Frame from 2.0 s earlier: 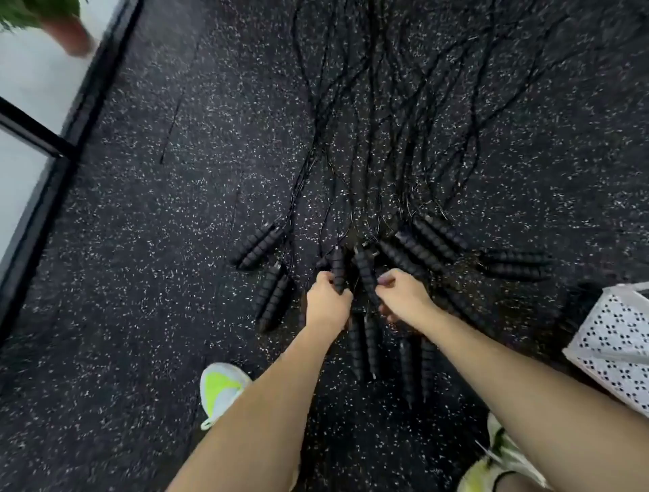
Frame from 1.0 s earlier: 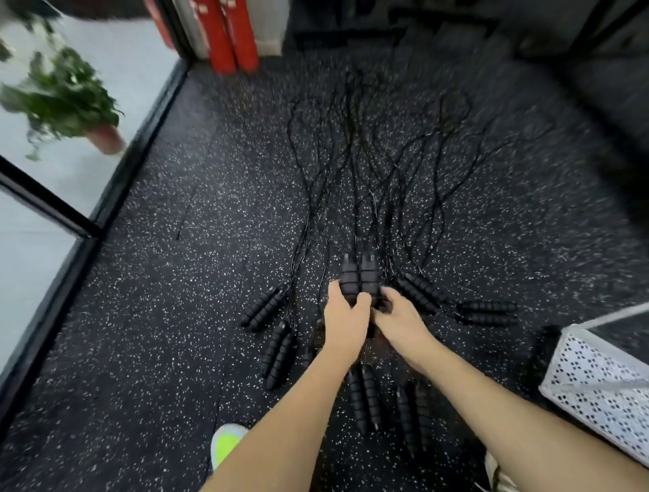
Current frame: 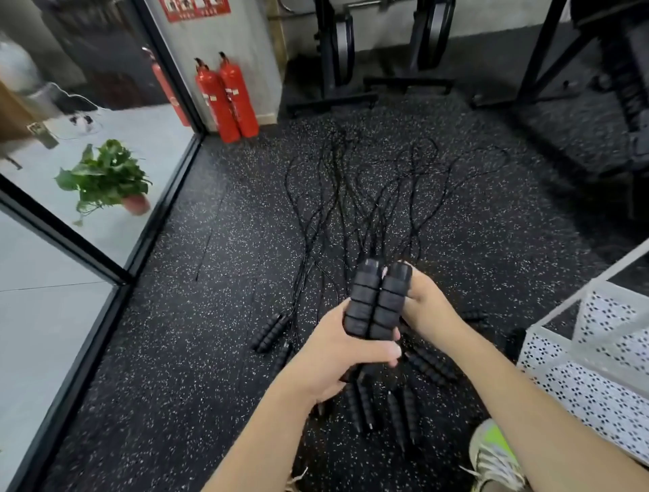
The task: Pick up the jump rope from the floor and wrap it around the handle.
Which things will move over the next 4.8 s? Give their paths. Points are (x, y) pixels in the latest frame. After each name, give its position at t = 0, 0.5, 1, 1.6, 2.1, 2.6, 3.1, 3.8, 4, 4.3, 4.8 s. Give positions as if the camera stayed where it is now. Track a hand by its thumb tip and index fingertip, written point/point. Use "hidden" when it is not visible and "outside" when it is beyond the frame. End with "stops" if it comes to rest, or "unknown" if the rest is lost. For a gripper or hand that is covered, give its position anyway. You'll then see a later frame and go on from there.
black jump rope with foam handles: (373, 309) (326, 271) (358, 273) (330, 256) (385, 291) (407, 314) (408, 312) (324, 268) (326, 271) (352, 273) (387, 288)
left hand: (397, 354)/(393, 324) (348, 281)/(346, 262) (388, 292)/(392, 273) (359, 276)/(348, 254) (401, 300)/(407, 289) (403, 352)/(415, 326) (410, 351)/(427, 333) (346, 244)/(342, 247) (353, 259)/(342, 247) (385, 272)/(379, 265) (395, 275)/(336, 223)
right hand: (379, 291)/(378, 283) (377, 276)/(373, 278) (402, 233)/(371, 255) (408, 276)/(394, 281) (475, 226)/(427, 255) (433, 257)/(458, 299) (435, 241)/(459, 279) (370, 311)/(360, 286) (374, 305)/(370, 294) (397, 277)/(365, 300) (411, 259)/(441, 305)

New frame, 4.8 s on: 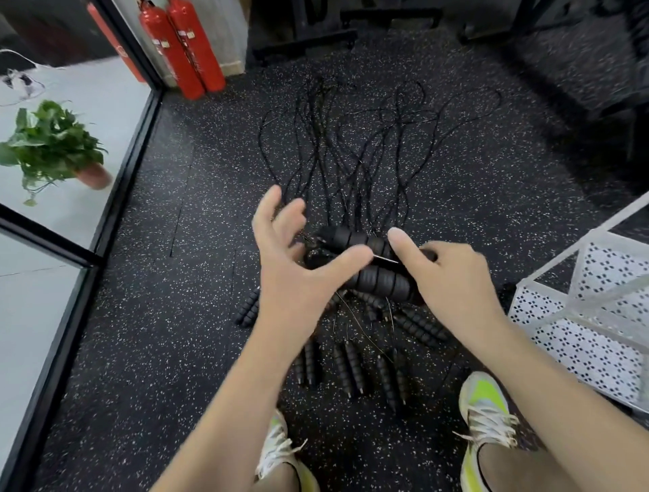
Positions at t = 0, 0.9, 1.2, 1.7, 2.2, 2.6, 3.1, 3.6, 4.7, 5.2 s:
black jump rope with foam handles: (367, 264) (372, 308) (379, 314) (386, 318) (373, 299) (346, 275) (341, 282) (386, 309) (352, 292) (388, 330)
left hand: (373, 251)/(298, 188) (373, 333)/(356, 284) (380, 333)/(366, 296) (379, 335)/(367, 297) (360, 324)/(360, 283) (347, 298)/(336, 266) (331, 299)/(316, 271) (359, 330)/(370, 287) (338, 306)/(332, 274) (368, 330)/(378, 307)
right hand: (395, 227)/(432, 280) (369, 265)/(403, 298) (369, 266)/(411, 300) (373, 268)/(403, 296) (396, 247)/(401, 287) (391, 258)/(382, 273) (365, 301)/(381, 310) (405, 288)/(402, 279) (378, 307)/(360, 296) (394, 306)/(395, 291)

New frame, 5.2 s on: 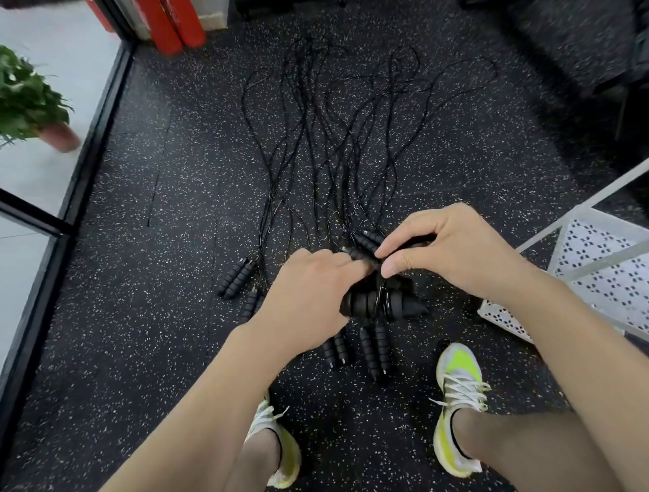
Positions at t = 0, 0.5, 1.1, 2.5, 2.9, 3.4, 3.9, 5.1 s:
black jump rope with foam handles: (370, 298) (377, 278) (358, 249) (350, 263) (378, 317) (393, 324) (391, 262) (359, 292)
left hand: (350, 299)/(361, 276) (359, 285)/(369, 246) (332, 269)/(333, 234) (323, 287)/(337, 243) (334, 325)/(368, 278) (331, 326)/(377, 281) (368, 295)/(369, 235) (331, 306)/(350, 263)
right hand: (377, 273)/(379, 257) (379, 245)/(381, 247) (338, 264)/(346, 289) (383, 253)/(378, 252) (380, 288)/(391, 281) (399, 278)/(406, 278) (400, 267)/(399, 275) (368, 308)/(373, 295)

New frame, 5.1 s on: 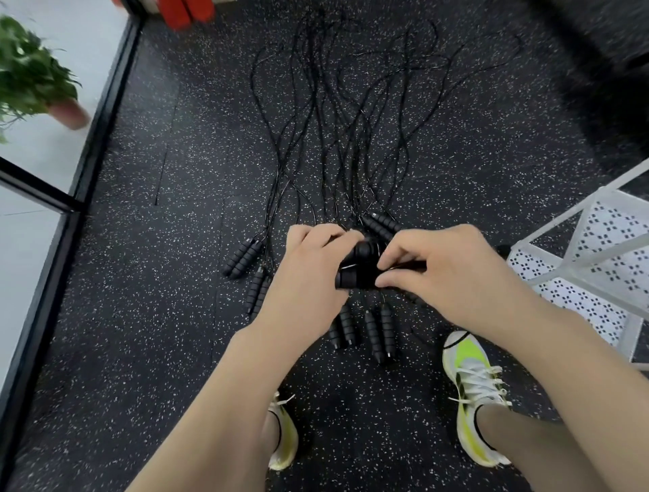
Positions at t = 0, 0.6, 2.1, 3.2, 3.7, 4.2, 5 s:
black jump rope with foam handles: (365, 267) (410, 297) (371, 228) (405, 305) (427, 263) (379, 194) (391, 269)
left hand: (336, 282)/(357, 238) (363, 310)/(399, 255) (361, 263)/(333, 208) (363, 323)/(397, 265) (368, 310)/(384, 229) (367, 253)/(339, 189) (361, 301)/(369, 235)
right hand: (374, 283)/(380, 269) (412, 260)/(409, 255) (382, 267)/(392, 286) (415, 262)/(411, 257) (402, 266)/(396, 253) (372, 262)/(353, 253) (398, 273)/(387, 267)

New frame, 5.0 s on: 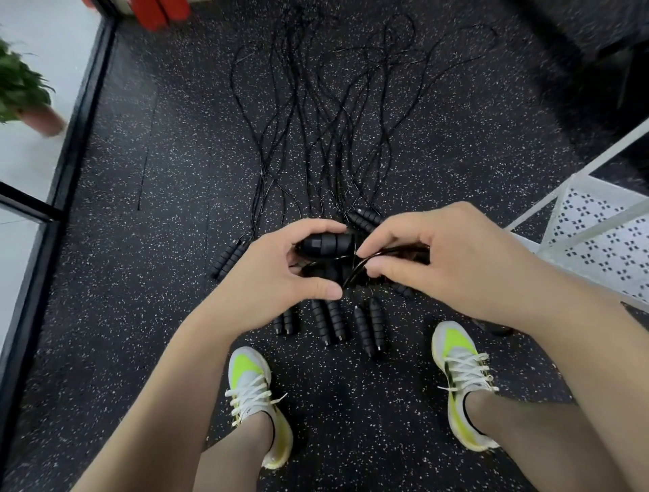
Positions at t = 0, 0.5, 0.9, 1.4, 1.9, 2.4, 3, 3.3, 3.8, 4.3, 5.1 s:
black jump rope with foam handles: (365, 262) (406, 288) (391, 195) (365, 197) (359, 203) (328, 193) (354, 204) (353, 203) (358, 211) (367, 244) (368, 234)
left hand: (339, 295)/(344, 229) (345, 324)/(365, 245) (358, 258)/(350, 207) (353, 244)/(322, 181) (363, 232)/(333, 204) (322, 219)/(329, 210) (355, 232)/(342, 214) (348, 241)/(343, 203) (349, 250)/(324, 202) (354, 276)/(349, 227) (360, 273)/(354, 220)
right hand: (370, 266)/(359, 260) (387, 243)/(381, 240) (374, 237)/(379, 259) (343, 272)/(339, 268) (357, 253)/(383, 275) (383, 247)/(350, 226) (366, 249)/(366, 237) (365, 251)/(350, 221) (361, 252)/(360, 239) (367, 291)/(362, 278) (373, 268)/(380, 261)

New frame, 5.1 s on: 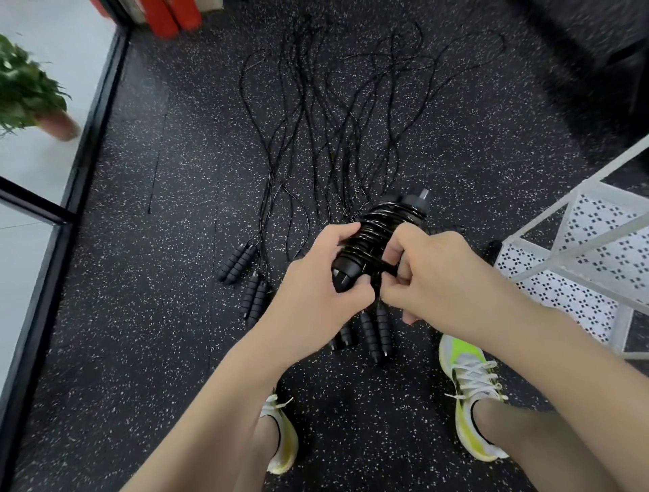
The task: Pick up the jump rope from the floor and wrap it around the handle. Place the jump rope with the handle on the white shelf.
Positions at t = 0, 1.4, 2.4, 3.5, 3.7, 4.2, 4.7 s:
black jump rope with foam handles: (377, 239) (385, 240) (380, 215) hidden hidden hidden hidden
left hand: (368, 278)/(363, 225) (368, 275)/(364, 225) (372, 253)/(359, 208) unknown
right hand: (382, 273)/(389, 266) (388, 263)/(376, 259) (410, 239)/(411, 236) unknown

